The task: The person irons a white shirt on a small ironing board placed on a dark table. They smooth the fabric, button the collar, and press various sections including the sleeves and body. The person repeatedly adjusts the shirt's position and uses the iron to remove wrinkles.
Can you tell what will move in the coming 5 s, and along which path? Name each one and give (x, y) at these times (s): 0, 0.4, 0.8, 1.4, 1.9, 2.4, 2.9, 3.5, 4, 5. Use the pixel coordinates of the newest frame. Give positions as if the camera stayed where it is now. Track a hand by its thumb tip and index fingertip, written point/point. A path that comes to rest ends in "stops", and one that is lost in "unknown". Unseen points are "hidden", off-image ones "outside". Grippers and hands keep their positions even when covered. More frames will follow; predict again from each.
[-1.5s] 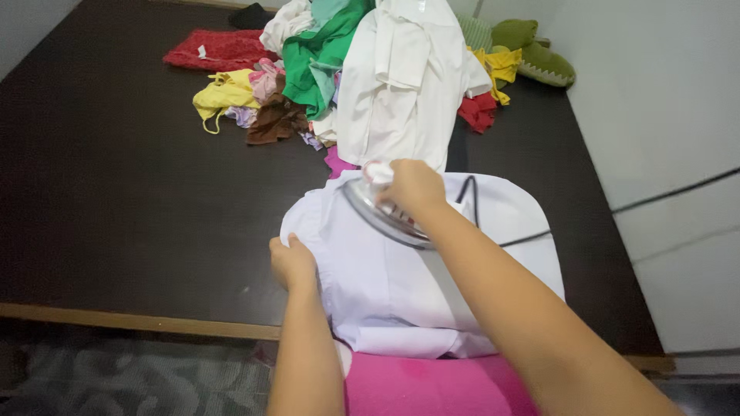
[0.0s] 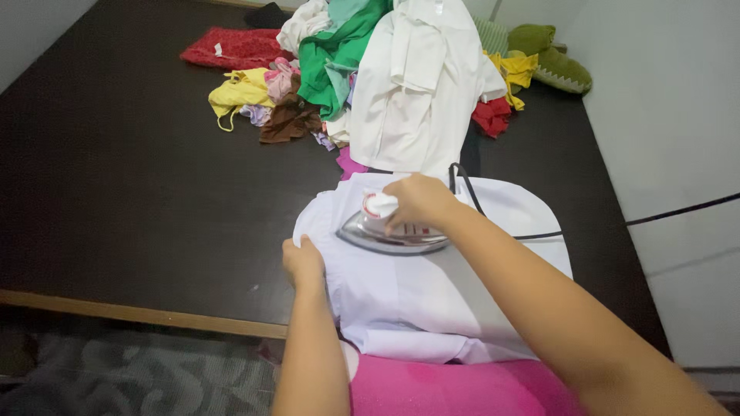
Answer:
white and chrome iron: (393, 230) (388, 235) (392, 252) (386, 242) (411, 228) (399, 218) (390, 215) (395, 252) (417, 279) (456, 237)
pale lavender-white button shirt: (425, 277) (428, 277) (426, 282) (424, 280) (418, 274) (420, 276) (420, 275) (423, 283) (408, 266) (416, 266)
right hand: (391, 234)/(393, 203) (386, 239)/(386, 209) (395, 259)/(392, 229) (380, 248)/(383, 216) (398, 215)/(415, 196) (388, 208)/(401, 186) (383, 211)/(393, 186) (390, 254)/(390, 221) (405, 280)/(416, 254) (441, 221)/(459, 207)

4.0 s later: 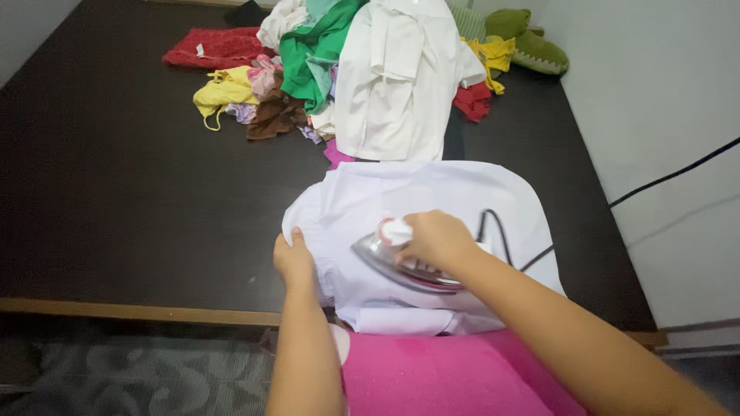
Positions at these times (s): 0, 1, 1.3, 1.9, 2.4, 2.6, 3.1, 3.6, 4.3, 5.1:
white and chrome iron: (410, 261) (447, 220) (448, 221) (419, 244) (506, 264) (582, 245) (606, 253) (607, 265) (628, 255) (628, 255)
pale lavender-white button shirt: (405, 254) (412, 254) (410, 254) (410, 273) (426, 250) (426, 250) (426, 250) (426, 250) (445, 245) (443, 235)
left hand: (295, 228)/(295, 230) (297, 229)/(296, 232) (296, 230)/(296, 232) (295, 229)/(295, 230) (385, 237)/(380, 214) (423, 253)/(409, 220) (425, 254)/(411, 219) (331, 237)/(303, 223) (311, 241)/(310, 248) (349, 236)/(346, 223)
right hand: (399, 263)/(409, 238) (431, 205)/(448, 191) (435, 212)/(450, 192) (413, 247)/(417, 217) (512, 264)/(514, 239) (609, 250)/(610, 234) (625, 263)/(639, 249) (624, 275)/(639, 262) (604, 269)/(584, 268) (401, 310)/(420, 273)

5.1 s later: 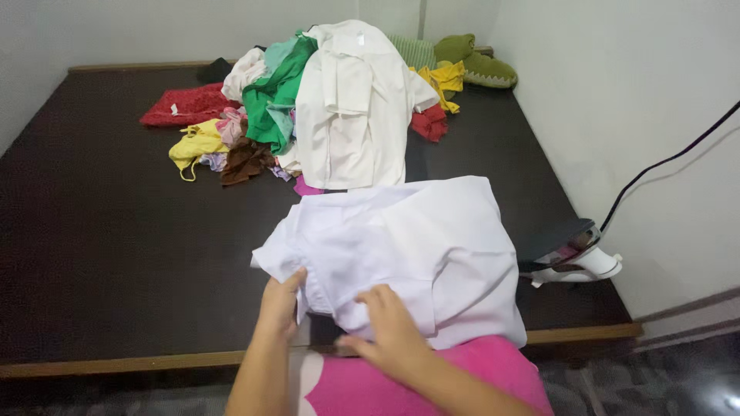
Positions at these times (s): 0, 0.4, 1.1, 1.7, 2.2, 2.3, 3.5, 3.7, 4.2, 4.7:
pale lavender-white button shirt: (399, 257) (394, 256) (421, 251) (446, 186) (527, 67) (550, 72) (406, 271) (401, 271) (409, 260) (403, 261)
left hand: (304, 271)/(304, 258) (289, 318)/(269, 305) (313, 208)/(318, 193) (314, 128)/(305, 114) (426, 76)/(419, 48) (453, 80)/(445, 46) (331, 286)/(297, 261) (310, 277)/(295, 254) (316, 199)/(301, 186) (296, 272)/(272, 267)
right hand: (350, 336)/(365, 298) (386, 293)/(376, 283) (494, 260)/(478, 240) (576, 70)/(575, 66) outside outside (481, 299)/(489, 269) (461, 324)/(464, 295) (492, 243)/(497, 222) (503, 299)/(544, 277)

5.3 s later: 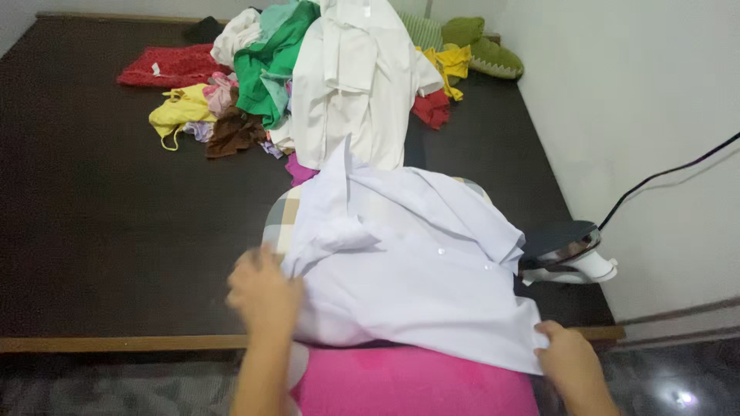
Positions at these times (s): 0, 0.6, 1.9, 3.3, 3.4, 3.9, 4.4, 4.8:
pale lavender-white button shirt: (410, 263) (394, 256) (402, 259) (396, 264) stops
left hand: (300, 281)/(271, 247) (304, 209)/(291, 200) (335, 215)/(331, 213) (366, 223)/(365, 225) (365, 222)/(365, 223) (362, 224)/(355, 218) (362, 223)/(356, 227) (364, 219)/(357, 219)
right hand: (535, 353)/(540, 324) (451, 226)/(448, 216) (381, 219)/(379, 213) (373, 221)/(374, 220) stops

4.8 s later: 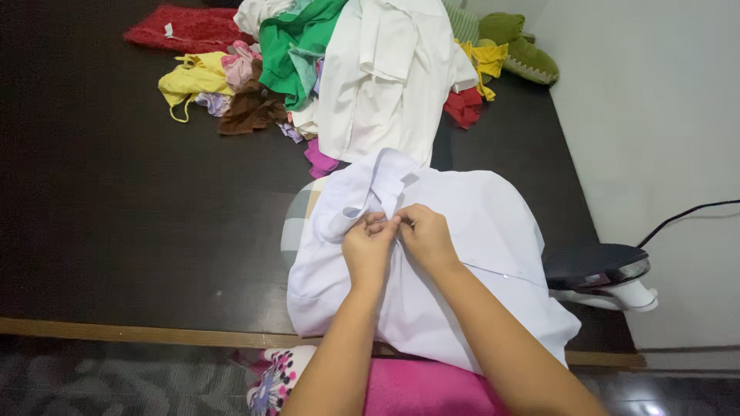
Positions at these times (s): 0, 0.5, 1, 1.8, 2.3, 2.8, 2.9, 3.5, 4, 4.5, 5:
pale lavender-white button shirt: (419, 273) (419, 270) (418, 268) (423, 260) (435, 265) (436, 270) (435, 272) (428, 270) (426, 271) (422, 266) (437, 265)
left hand: (393, 220)/(384, 219) (391, 220)/(376, 213) (389, 219)/(372, 213) (363, 234)/(364, 207) (425, 249)/(414, 244) (426, 242)/(417, 246) (426, 240)/(420, 246) (418, 240)/(419, 242) (418, 234)/(415, 243) (418, 237)/(400, 225) (440, 263)/(430, 259)
right hand: (399, 223)/(399, 218) (399, 223)/(400, 218) (396, 221)/(401, 217) (432, 262)/(433, 241) (447, 238)/(445, 235) (439, 238)/(441, 239) (438, 239)/(440, 237) (432, 243)/(432, 244) (428, 241)/(431, 239) (424, 235)/(425, 236) (471, 277)/(468, 261)

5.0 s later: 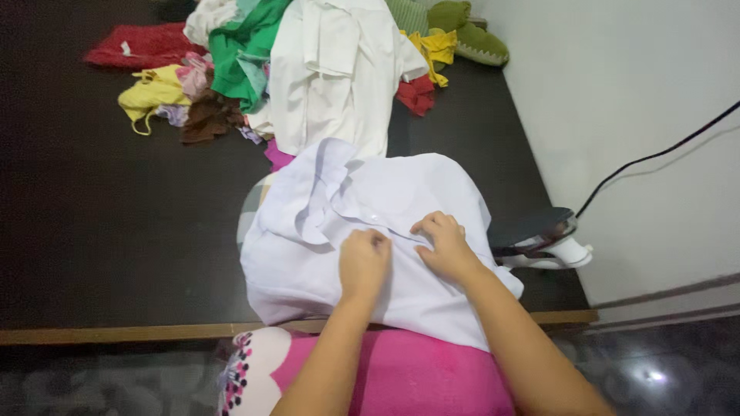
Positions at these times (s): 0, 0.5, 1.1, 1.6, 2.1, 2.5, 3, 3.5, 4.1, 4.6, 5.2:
pale lavender-white button shirt: (387, 243) (380, 236) (381, 236) (379, 239) (378, 239) (377, 240) (376, 241) (382, 241) (366, 236) (359, 240) (361, 242)
left hand: (388, 241)/(380, 238) (412, 235)/(403, 235) (416, 235)/(412, 239) (416, 235)/(411, 237) (416, 228)/(407, 237) (413, 231)/(398, 232) (412, 232)/(392, 222) (327, 215)/(316, 203) (286, 201)/(276, 180) (401, 247)/(391, 239) (403, 248)/(394, 239)
right hand: (420, 251)/(416, 236) (422, 235)/(425, 232) (425, 235)/(426, 232) (422, 233)/(422, 233) (423, 235)/(425, 233) (418, 235)/(422, 230) (421, 223)/(422, 228) (460, 250)/(455, 241) (402, 235)/(398, 230) (403, 233)/(410, 236) (404, 235)/(408, 235)

